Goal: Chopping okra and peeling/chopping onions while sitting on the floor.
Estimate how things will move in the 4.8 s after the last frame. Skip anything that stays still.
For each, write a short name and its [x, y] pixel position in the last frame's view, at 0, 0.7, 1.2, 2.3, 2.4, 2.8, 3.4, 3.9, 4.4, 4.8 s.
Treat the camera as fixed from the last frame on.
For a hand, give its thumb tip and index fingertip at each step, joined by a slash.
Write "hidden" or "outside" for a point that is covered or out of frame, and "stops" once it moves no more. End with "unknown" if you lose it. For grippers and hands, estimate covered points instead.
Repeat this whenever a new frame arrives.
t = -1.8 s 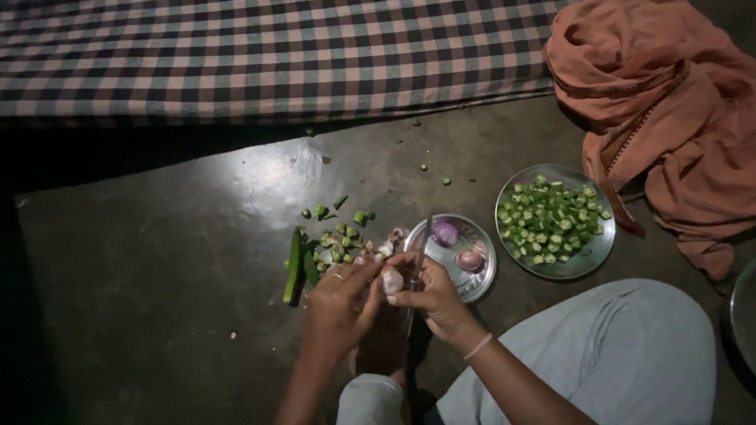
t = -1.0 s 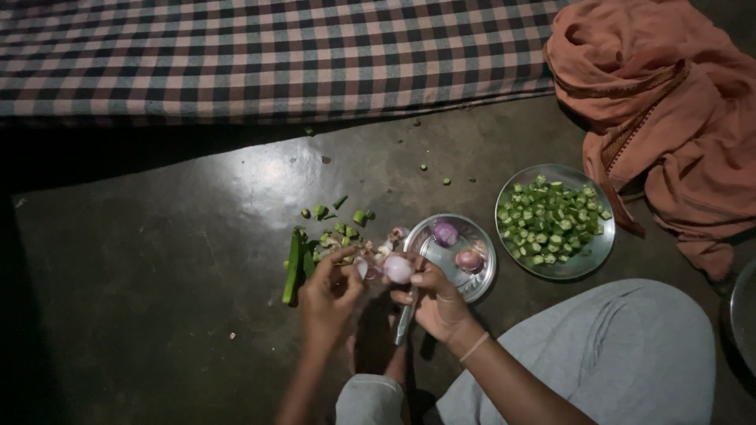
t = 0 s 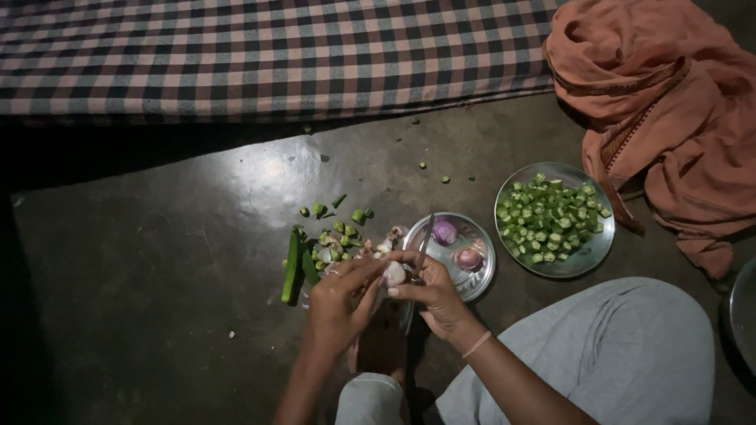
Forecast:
small pale peeled onion: [393, 274] [395, 265] [392, 262] [380, 279] [386, 275] [388, 283] [364, 279] [336, 293] stops
steel knife: [418, 269] [410, 293] [413, 276] [410, 276] [416, 270] [413, 275] [387, 270] [367, 285] [365, 301] [367, 301]
left hand: [379, 281]/[383, 258] [363, 271]/[364, 256] [327, 273]/[329, 250] [363, 267]/[367, 259] [365, 273]/[371, 258] [380, 280]/[381, 271] [346, 270]/[365, 255] [322, 270]/[342, 252] [333, 275]/[347, 257] [338, 275]/[351, 256]
right hand: [393, 292]/[389, 259] [409, 266]/[400, 255] [393, 279]/[389, 246] [378, 301]/[382, 268] [383, 297]/[385, 264] [385, 301]/[376, 268] [367, 303]/[373, 265] [365, 291]/[367, 283] [338, 312]/[363, 296] [341, 316]/[372, 301]

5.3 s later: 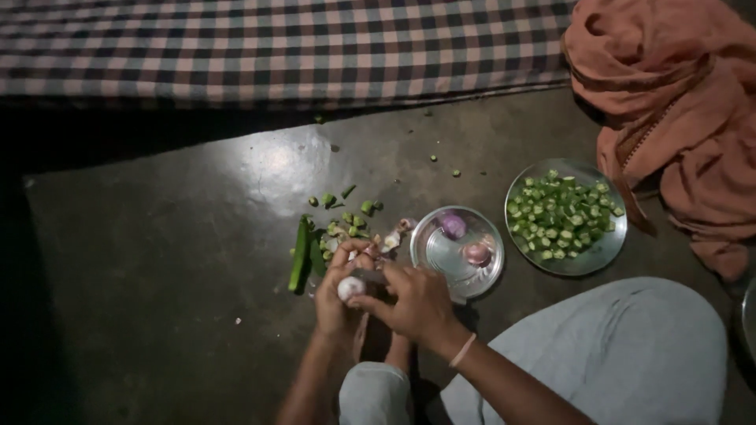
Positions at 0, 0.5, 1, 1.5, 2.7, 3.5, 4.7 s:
small pale peeled onion: [351, 289] [351, 286] [350, 286] [351, 285] [338, 279] [350, 284] [329, 300]
steel knife: [378, 281] [376, 291] [377, 277] [376, 289] [388, 279] [375, 291] [404, 295]
left hand: [351, 264]/[363, 245] [353, 268]/[366, 247] [355, 265]/[367, 246] [353, 265]/[361, 252] [325, 253]/[344, 263] [332, 253]/[359, 280] [323, 273]/[336, 279]
right hand: [352, 304]/[377, 282] [353, 306]/[383, 285] [351, 301]/[379, 277] [351, 300]/[376, 282] [362, 280]/[371, 263] [351, 305]/[381, 286] [394, 274]/[385, 276]

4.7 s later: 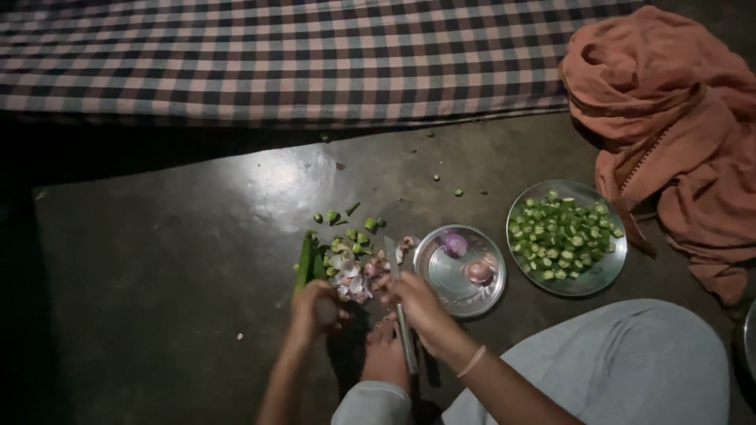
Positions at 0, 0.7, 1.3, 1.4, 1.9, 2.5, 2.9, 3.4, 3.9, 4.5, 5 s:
small pale peeled onion: [325, 312] [327, 354] [339, 346] [335, 349] [314, 381] [326, 348] hidden hidden hidden [439, 274] [439, 274]
steel knife: [400, 307] [341, 311] [356, 298] [356, 300] [336, 326] [346, 309] [402, 297] [468, 283] [536, 269] [523, 289] [494, 301]
left hand: [319, 284]/[332, 290] [355, 349]/[357, 355] [365, 337]/[375, 336] [364, 345]/[373, 344] [340, 377]/[348, 379] [350, 337]/[359, 335] [376, 330]/[381, 316] [395, 318]/[405, 286] [463, 287]/[473, 268] [410, 234]/[411, 201] [453, 286]/[450, 256]
right hand: [391, 286]/[382, 287] [383, 263]/[394, 259] [354, 278]/[356, 283] [351, 272]/[354, 276] [336, 234]/[339, 227] [340, 280]/[344, 273] [364, 271]/[372, 288] [446, 281]/[453, 256] [521, 254]/[509, 250] [509, 268]/[491, 262] [518, 258]/[451, 281]

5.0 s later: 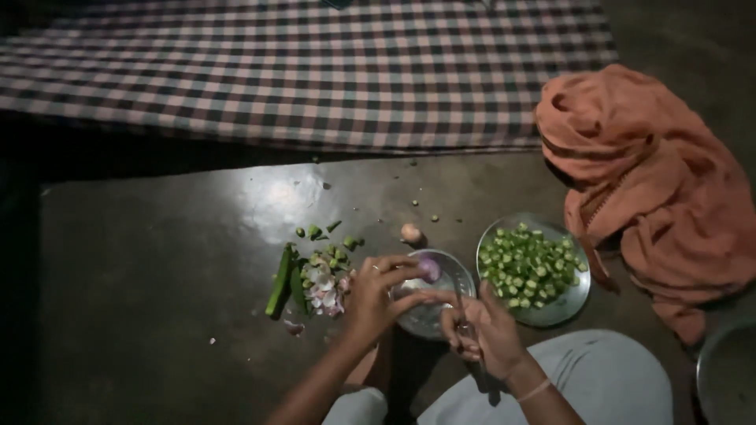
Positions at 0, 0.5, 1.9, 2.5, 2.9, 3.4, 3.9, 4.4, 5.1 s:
small pale peeled onion: [415, 289] [415, 289] [415, 289] [419, 294] [421, 297] [423, 301] [426, 304] [427, 305] [425, 297]
steel knife: [462, 316] [405, 301] [436, 244] [458, 276] [461, 274] [446, 296] [441, 294] [441, 303] hidden
left hand: [424, 300]/[423, 270] [301, 247]/[304, 235] [319, 273]/[306, 226] [427, 301]/[440, 268] [420, 295]/[419, 265] [425, 313]/[425, 289] [429, 312]/[428, 291] [433, 311]/[437, 305] [434, 298]/[433, 298]
right hand: [486, 276]/[424, 295] [391, 271]/[373, 271] [414, 261]/[434, 241] [464, 282]/[456, 294] [463, 283]/[453, 293] [431, 324]/[456, 314] [432, 321]/[451, 307] [428, 324]/[445, 311] [433, 312]/[435, 316]

